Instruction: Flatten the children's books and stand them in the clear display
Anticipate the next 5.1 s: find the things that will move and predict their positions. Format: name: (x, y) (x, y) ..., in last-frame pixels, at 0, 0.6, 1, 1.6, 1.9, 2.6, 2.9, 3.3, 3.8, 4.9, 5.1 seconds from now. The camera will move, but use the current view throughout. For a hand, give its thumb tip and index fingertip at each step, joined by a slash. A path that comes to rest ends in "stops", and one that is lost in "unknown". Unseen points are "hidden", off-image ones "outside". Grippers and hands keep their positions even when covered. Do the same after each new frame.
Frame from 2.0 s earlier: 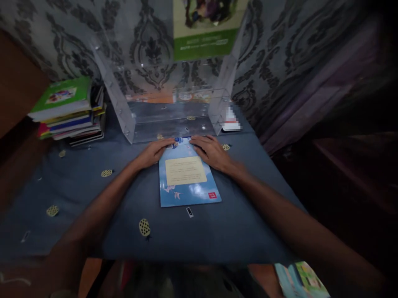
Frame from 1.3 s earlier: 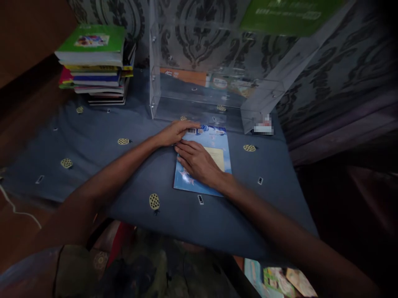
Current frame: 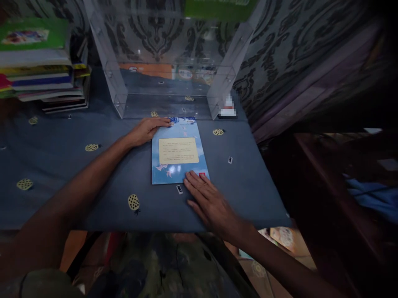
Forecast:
blue illustrated children's book: (178, 149) (178, 149) (178, 149) (178, 149) (178, 149) (178, 149) (175, 154) (174, 153) (179, 150) (184, 161) (184, 161)
left hand: (161, 126)/(172, 126) (188, 153)/(196, 147) (192, 128)/(199, 123) (192, 133)/(199, 127) (191, 138)/(200, 133) (175, 139)/(178, 127) (148, 166)/(161, 149) (147, 160)/(171, 160) (153, 160)/(169, 148) (149, 137)/(151, 137) (141, 130)/(144, 122)
right hand: (189, 198)/(182, 178) (204, 197)/(201, 176) (205, 197)/(201, 175) (205, 205)/(203, 184) (204, 211)/(199, 191) (198, 194)/(191, 176) (193, 187)/(190, 162) (190, 183)/(186, 160) (202, 185)/(199, 153) (210, 145)/(208, 149) (210, 138)/(207, 130)

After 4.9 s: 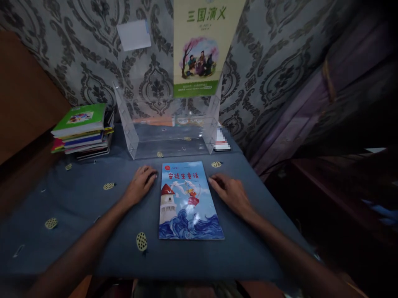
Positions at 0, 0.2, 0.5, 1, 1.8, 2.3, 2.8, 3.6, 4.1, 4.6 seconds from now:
left hand: (155, 174)/(157, 173) (149, 168)/(152, 161) (147, 166)/(150, 160) (162, 177)/(171, 174) (171, 173)/(178, 171) (188, 171)/(194, 169) (194, 170)/(205, 166) stops
right hand: (208, 179)/(208, 182) (209, 172)/(206, 164) (210, 165)/(208, 158) (200, 171)/(195, 168) (204, 168)/(196, 165) (208, 166)/(201, 155) (208, 165)/(204, 153) (209, 177)/(198, 170) (218, 203)/(204, 197) (219, 231)/(209, 220)

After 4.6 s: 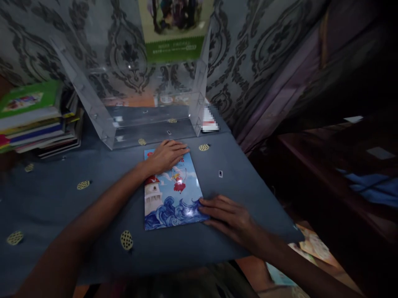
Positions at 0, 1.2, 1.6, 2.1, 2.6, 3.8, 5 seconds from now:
blue illustrated children's book: (172, 185) (170, 168) stops
left hand: (182, 156)/(189, 151) (192, 196)/(201, 189) (189, 205)/(201, 199) (169, 215)/(178, 207) (136, 220)/(154, 210) (143, 219)/(155, 207) (149, 217)/(160, 208)
right hand: (207, 219)/(196, 210) (199, 202)/(195, 179) (200, 205)/(193, 186) (199, 204)/(191, 200) (200, 203)/(193, 199) (144, 163)/(136, 156) (153, 157)/(144, 150)

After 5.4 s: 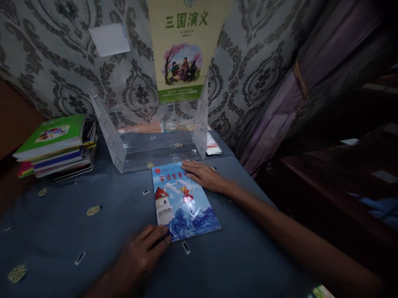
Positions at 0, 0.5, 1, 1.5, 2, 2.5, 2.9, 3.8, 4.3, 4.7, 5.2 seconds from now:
blue illustrated children's book: (181, 197) (181, 197) (181, 197) (181, 197) (181, 197) (181, 197) (181, 197) (181, 197) (180, 199) (172, 205) (170, 207)
left hand: (159, 247)/(171, 238) (158, 194)/(159, 178) (158, 200)/(158, 178) (158, 226)/(166, 215) (179, 248)/(189, 239) (217, 244)/(221, 236) (180, 190)/(177, 175) (175, 186)/(169, 171) (174, 188)/(170, 171) (169, 185)/(170, 178) (197, 215)/(184, 191)
right hand: (186, 176)/(178, 168) (190, 176)/(183, 166) (190, 176)/(182, 166) (189, 176)/(182, 166) (189, 175)/(182, 165) (189, 175)/(183, 165) (190, 175)/(183, 167) (183, 191)/(181, 173) (188, 210)/(189, 189) (185, 244)/(180, 222) (183, 285)/(179, 256)

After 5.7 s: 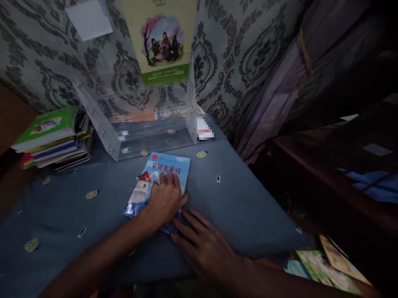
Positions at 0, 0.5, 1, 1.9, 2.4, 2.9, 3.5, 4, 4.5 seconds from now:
blue illustrated children's book: (159, 189) (163, 185) (165, 182) (166, 183) (161, 186) (155, 182) stops
left hand: (183, 192)/(175, 174) (187, 193)/(179, 175) (180, 221)/(181, 200) (171, 212)/(182, 204) (172, 201)/(177, 197) (180, 192)/(178, 180) (183, 188)/(181, 182) (182, 187)/(181, 183) (158, 170)/(151, 160)
right hand: (179, 249)/(169, 235) (193, 229)/(183, 226) (193, 203)/(186, 206) (189, 190)/(188, 199) (178, 219)/(177, 220) (158, 252)/(154, 249) (198, 169)/(189, 171) (196, 171)/(189, 176) (190, 185)/(184, 185)

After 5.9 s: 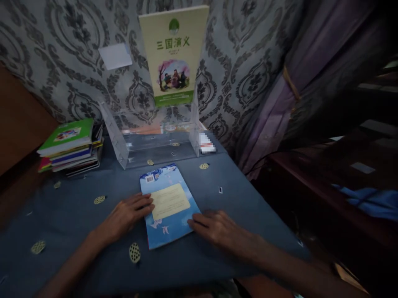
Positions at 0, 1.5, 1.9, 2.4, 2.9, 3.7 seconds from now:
left hand: (143, 212)/(156, 210) (144, 206)/(153, 200) (159, 184)/(163, 177) (167, 177)/(176, 171) (170, 176)/(182, 170) (167, 174)/(179, 167)
right hand: (199, 226)/(191, 229) (169, 177)/(165, 167) (176, 167)/(169, 161) (182, 177)/(175, 169) stops

